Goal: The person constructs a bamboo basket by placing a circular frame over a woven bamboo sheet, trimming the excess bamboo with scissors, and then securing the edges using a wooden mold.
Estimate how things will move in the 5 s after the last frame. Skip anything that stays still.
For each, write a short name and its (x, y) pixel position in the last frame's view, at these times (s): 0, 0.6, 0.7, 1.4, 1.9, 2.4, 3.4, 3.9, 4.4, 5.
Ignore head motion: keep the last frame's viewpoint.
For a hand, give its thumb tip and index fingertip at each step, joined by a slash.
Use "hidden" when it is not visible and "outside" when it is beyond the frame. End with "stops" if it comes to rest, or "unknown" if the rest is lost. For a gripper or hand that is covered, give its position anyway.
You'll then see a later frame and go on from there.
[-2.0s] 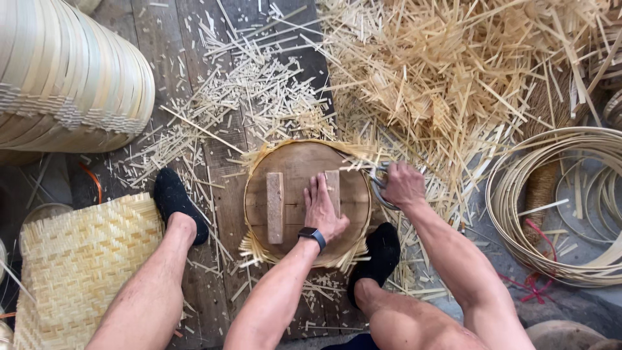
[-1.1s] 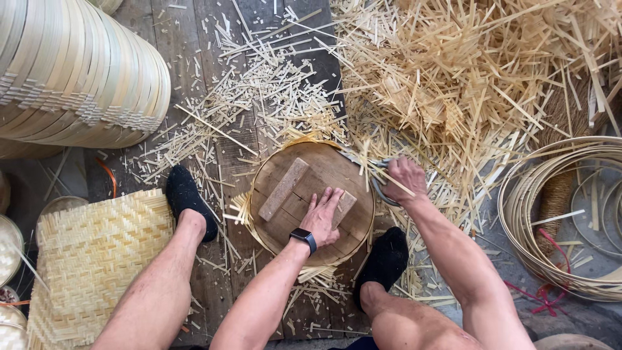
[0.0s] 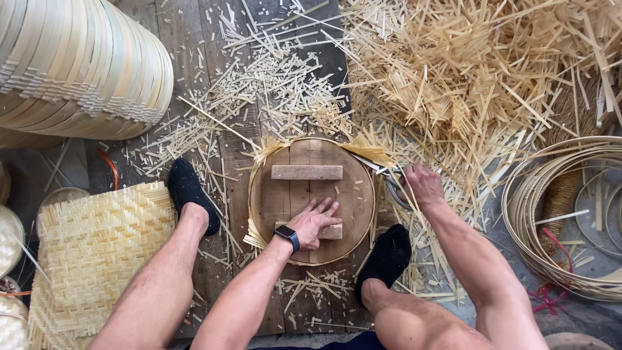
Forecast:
metal scissors: (387, 175) (382, 175) (375, 171) (369, 170) (366, 171) (368, 172) (357, 168) (353, 165) (352, 165) (369, 161)
round wooden mold with two handles: (312, 201) (308, 205) (308, 205) (307, 208) (302, 208) (300, 207) stops
round woven bamboo basket: (312, 202) (308, 205) (308, 206) (307, 209) (302, 209) (300, 208) stops
left hand: (309, 242)/(339, 220) (333, 208)/(305, 179) (326, 176)/(282, 179) (345, 194)/(292, 175) (344, 210)/(300, 172) (339, 230)/(313, 177) (319, 243)/(326, 195) (316, 237)/(330, 202) (309, 250)/(332, 218) (308, 258)/(328, 231)
right hand: (401, 180)/(407, 169) (388, 184)/(405, 176) (380, 183)/(400, 168) (385, 173)/(393, 168) (378, 172)/(387, 167) (381, 173)/(392, 173) (362, 176)/(381, 167) (359, 177)/(378, 163) (362, 171)/(378, 161) (376, 176)/(392, 158)

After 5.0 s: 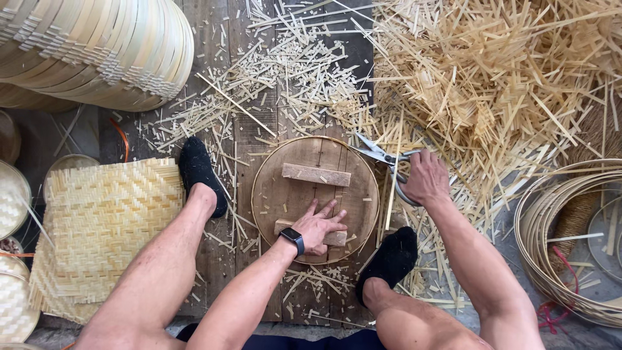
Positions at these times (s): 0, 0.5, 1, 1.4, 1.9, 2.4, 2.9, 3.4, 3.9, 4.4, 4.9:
metal scissors: (393, 162) (373, 166) (375, 167) (388, 173) (415, 172) (407, 195) (435, 198) stops
round wooden mold with two handles: (315, 199) (316, 206) (319, 206) (318, 205) (319, 204) (338, 191) (338, 191) (338, 191) (331, 194) (318, 200) (315, 193)
round woven bamboo basket: (315, 200) (315, 207) (319, 207) (318, 206) (319, 205) (336, 192) (336, 192) (331, 197) (328, 196) (320, 201) (319, 192)
left hand: (321, 253)/(344, 228) (337, 171)/(287, 185) (351, 185)/(296, 180) (355, 195)/(304, 175) (353, 185)/(304, 174) (372, 174)/(320, 162) (365, 147)/(358, 142) (366, 153)/(357, 147) (286, 154)/(282, 153) (273, 172)/(266, 180) (267, 199)/(264, 201)
right hand: (399, 178)/(417, 162) (387, 176)/(402, 164) (393, 179)/(401, 160) (395, 182)/(410, 173) (412, 185)/(429, 177) (408, 204)/(423, 208) (399, 207)/(403, 202) (387, 197)/(389, 202) (381, 216)/(382, 219) (378, 219)/(380, 218) (385, 205)/(388, 201)

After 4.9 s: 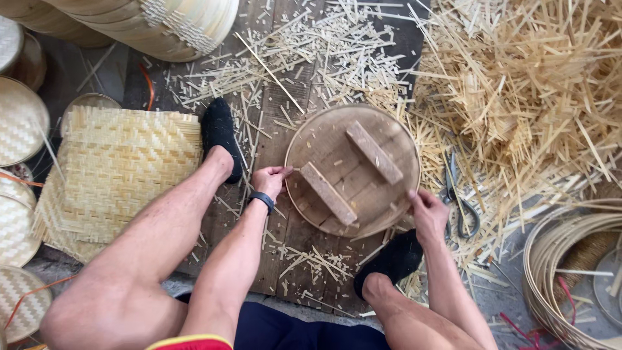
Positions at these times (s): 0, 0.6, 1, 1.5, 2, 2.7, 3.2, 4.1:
round wooden mold with two handles: (352, 170) (363, 162) (366, 161) (375, 161) (457, 158) (475, 182) (397, 179) hidden
round woven bamboo basket: (352, 170) (361, 162) (363, 160) (369, 160) (401, 126) (456, 145) (313, 91) (384, 167)
left hand: (290, 168)/(286, 170) (321, 216)/(317, 214) (315, 200)/(305, 199) (323, 189)/(309, 188) (350, 151)/(337, 120) (397, 136)/(397, 108) (233, 28)/(227, 57) (344, 89)/(337, 82)
right hand: (412, 195)/(415, 193) (408, 203)/(410, 206) (388, 221)/(393, 233) (394, 225)/(390, 237) (405, 201)/(422, 163) (391, 187)/(393, 178) (409, 206)/(401, 193) (419, 237)/(418, 229)

